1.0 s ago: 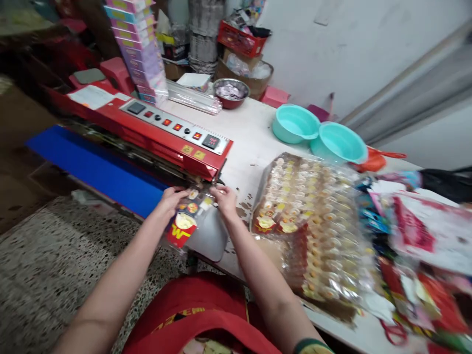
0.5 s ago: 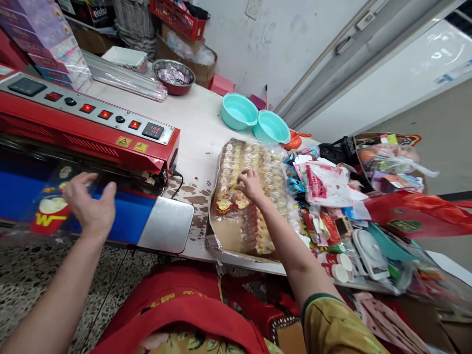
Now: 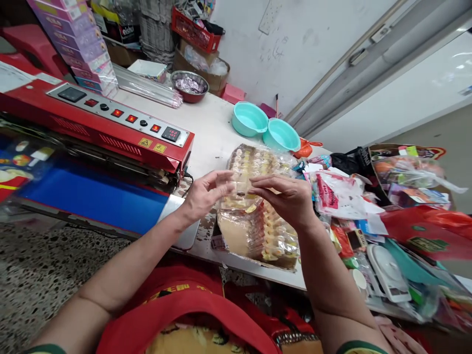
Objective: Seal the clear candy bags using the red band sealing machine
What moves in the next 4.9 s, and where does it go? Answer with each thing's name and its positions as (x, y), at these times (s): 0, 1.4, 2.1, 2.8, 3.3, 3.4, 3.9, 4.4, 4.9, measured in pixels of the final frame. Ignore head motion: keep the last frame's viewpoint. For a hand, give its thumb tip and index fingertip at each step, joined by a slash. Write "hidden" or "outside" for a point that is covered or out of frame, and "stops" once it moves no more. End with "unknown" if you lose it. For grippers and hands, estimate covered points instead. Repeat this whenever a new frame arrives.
clear candy bag with red fries design: (240, 195) (156, 217) outside outside outside outside hidden hidden hidden
clear candy bag with red fries design: hidden hidden (272, 200) (203, 217) (178, 227) (172, 228) (150, 208) hidden hidden
left hand: (232, 189)/(228, 173) (169, 186)/(163, 186) (148, 188)/(139, 181) (214, 180)/(212, 178) (181, 185)/(179, 190) (177, 184)/(174, 189) (147, 182)/(141, 183) (170, 198)/(165, 186) (245, 236)/(248, 230)
right hand: (252, 191)/(252, 190) (183, 186)/(192, 183) (266, 194)/(269, 192) (227, 197)/(230, 197) (192, 199)/(196, 196) (188, 195)/(193, 191) (177, 181)/(184, 181) (247, 242)/(251, 235) (302, 263)/(311, 254)

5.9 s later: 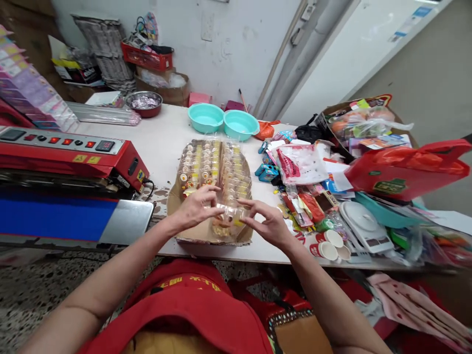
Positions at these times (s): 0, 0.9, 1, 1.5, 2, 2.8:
clear candy bag with red fries design: (227, 219) (122, 220) (119, 222) (104, 220) hidden hidden
clear candy bag with red fries design: hidden hidden hidden hidden (231, 218) (174, 214)
left hand: (224, 210)/(216, 209) (131, 182)/(130, 189) (129, 184)/(128, 191) (111, 194)/(110, 194) (95, 196)/(89, 189) (167, 195)/(170, 179)
right hand: (241, 218)/(246, 221) (138, 188)/(148, 188) (135, 190)/(146, 190) (128, 185)/(141, 185) (233, 209)/(243, 199) (176, 186)/(182, 191)

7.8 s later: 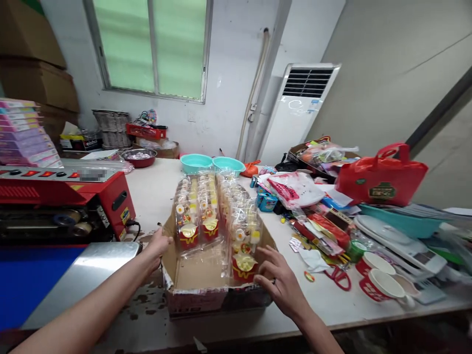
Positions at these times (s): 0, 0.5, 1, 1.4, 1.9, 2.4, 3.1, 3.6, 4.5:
shallow cardboard box of candy bags: (218, 251) (229, 246) (231, 240) (205, 242) stops
clear candy bag with red fries design: (244, 251) (244, 251) (244, 251) (210, 225) (112, 226) (63, 311) (66, 283) hidden hidden
clear candy bag with red fries design: (209, 218) (209, 218) (209, 218) (209, 218) (209, 218) (209, 218) (209, 218) (209, 218) (179, 200)
left hand: (175, 236)/(174, 225) (190, 231)/(188, 217) (189, 229)/(180, 217) (191, 206)/(189, 186) (96, 195)/(113, 189) (85, 226)/(85, 231) (86, 233)/(85, 235) unknown
right hand: (255, 274)/(262, 273) (271, 252)/(278, 255) (263, 226)/(272, 226) (223, 198)/(231, 198) (112, 187)/(130, 186) (100, 232)/(119, 230) (110, 223)/(126, 216) (146, 210)/(155, 200) (182, 168)/(194, 170)

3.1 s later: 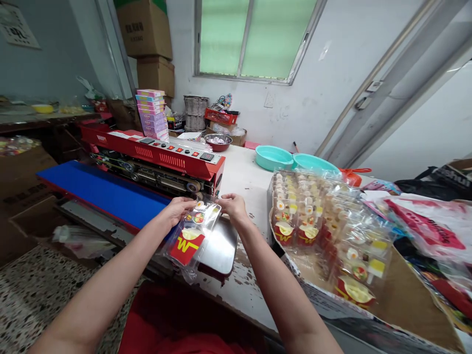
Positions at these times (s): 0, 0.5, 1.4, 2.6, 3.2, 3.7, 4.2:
clear candy bag with red fries design: (308, 223) (308, 223) (314, 208) (195, 242) hidden hidden hidden
clear candy bag with red fries design: (358, 275) (358, 275) (358, 275) (358, 275) (358, 275) (360, 271) (349, 219)
right hand: (215, 200)/(224, 197) (248, 199)/(254, 192) (333, 176)/(339, 179) (214, 204)/(223, 202) (237, 198)/(245, 193) (373, 265)/(381, 257) (396, 193)/(411, 193)

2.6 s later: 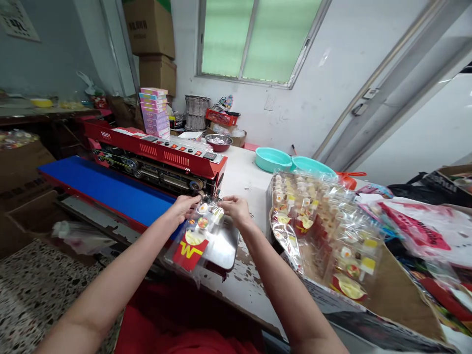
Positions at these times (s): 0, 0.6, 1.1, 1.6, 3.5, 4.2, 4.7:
clear candy bag with red fries design: (353, 270) (353, 270) (352, 268) (345, 214) hidden hidden hidden
clear candy bag with red fries design: hidden hidden hidden (355, 259) (345, 251) (250, 215) (214, 244)
right hand: (215, 202)/(223, 200) (238, 196)/(246, 192) (364, 262)/(372, 255) (387, 192)/(400, 193) (369, 246)/(372, 236) (270, 187)/(276, 184) (229, 200)/(235, 199)

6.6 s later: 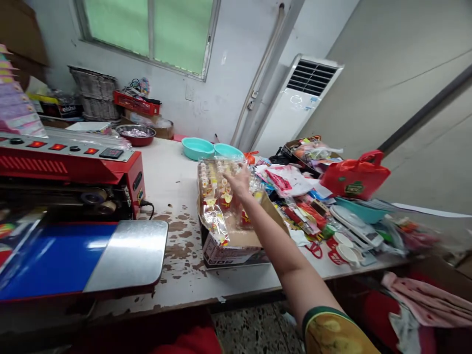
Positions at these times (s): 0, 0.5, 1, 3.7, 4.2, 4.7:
clear candy bag with red fries design: (248, 205) (250, 199) (150, 213) hidden hidden hidden
clear candy bag with red fries design: hidden hidden (243, 209) hidden hidden (133, 243)
right hand: (220, 177)/(234, 167) (246, 183)/(275, 165) (148, 189)/(176, 150) unknown

